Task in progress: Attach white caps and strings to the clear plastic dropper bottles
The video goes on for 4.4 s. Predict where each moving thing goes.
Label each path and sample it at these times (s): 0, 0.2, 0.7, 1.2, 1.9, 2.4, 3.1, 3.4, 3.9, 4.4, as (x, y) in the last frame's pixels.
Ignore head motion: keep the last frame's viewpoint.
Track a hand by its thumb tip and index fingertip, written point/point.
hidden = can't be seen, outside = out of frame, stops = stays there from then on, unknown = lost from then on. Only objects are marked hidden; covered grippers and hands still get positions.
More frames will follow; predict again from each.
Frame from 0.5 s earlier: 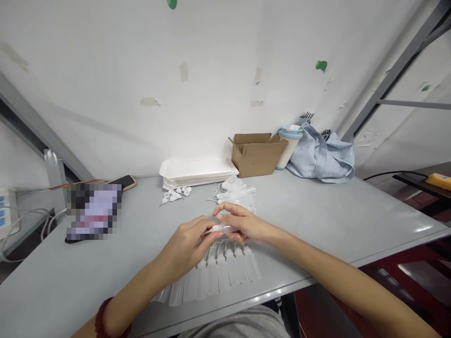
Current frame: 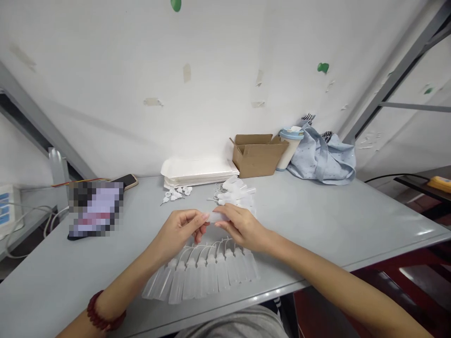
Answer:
clear plastic dropper bottle with white cap: (217, 217) (217, 218) (220, 217) (219, 219) (233, 187) (233, 187) hidden hidden hidden hidden
clear plastic dropper bottle: (251, 264) (251, 264) (251, 264) (251, 264) (251, 264) (251, 264) (253, 264) (255, 263) (240, 238) (224, 223)
small white cap: hidden hidden hidden hidden hidden hidden (185, 209) (186, 210) (205, 216) (209, 216)
left hand: (210, 213)/(206, 232) (213, 222)/(212, 229) (213, 216)/(213, 223) (216, 221)/(207, 238) (176, 199)/(179, 199) (180, 204)/(183, 204) (188, 209)/(189, 209) (189, 210)/(191, 210) (206, 217)/(203, 210) (211, 215)/(207, 209)
right hand: (217, 223)/(213, 219) (219, 214)/(227, 226) (217, 219)/(214, 221) (219, 213)/(235, 226) (236, 189)/(231, 185) (241, 195)/(245, 202) (252, 260)/(269, 260) (251, 260)/(270, 260) (240, 240)/(255, 241) (216, 223)/(221, 223)

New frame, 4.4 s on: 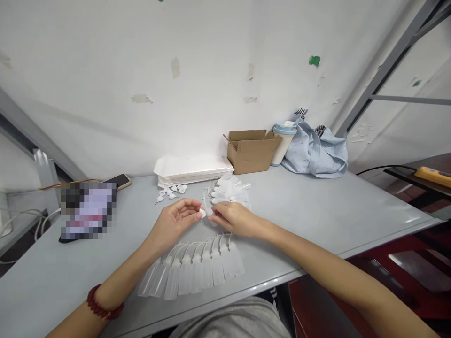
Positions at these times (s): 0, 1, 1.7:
clear plastic dropper bottle: (218, 220) (211, 219) (210, 213)
left hand: (204, 212)/(201, 206) (205, 218)/(204, 214) (205, 217)/(204, 217)

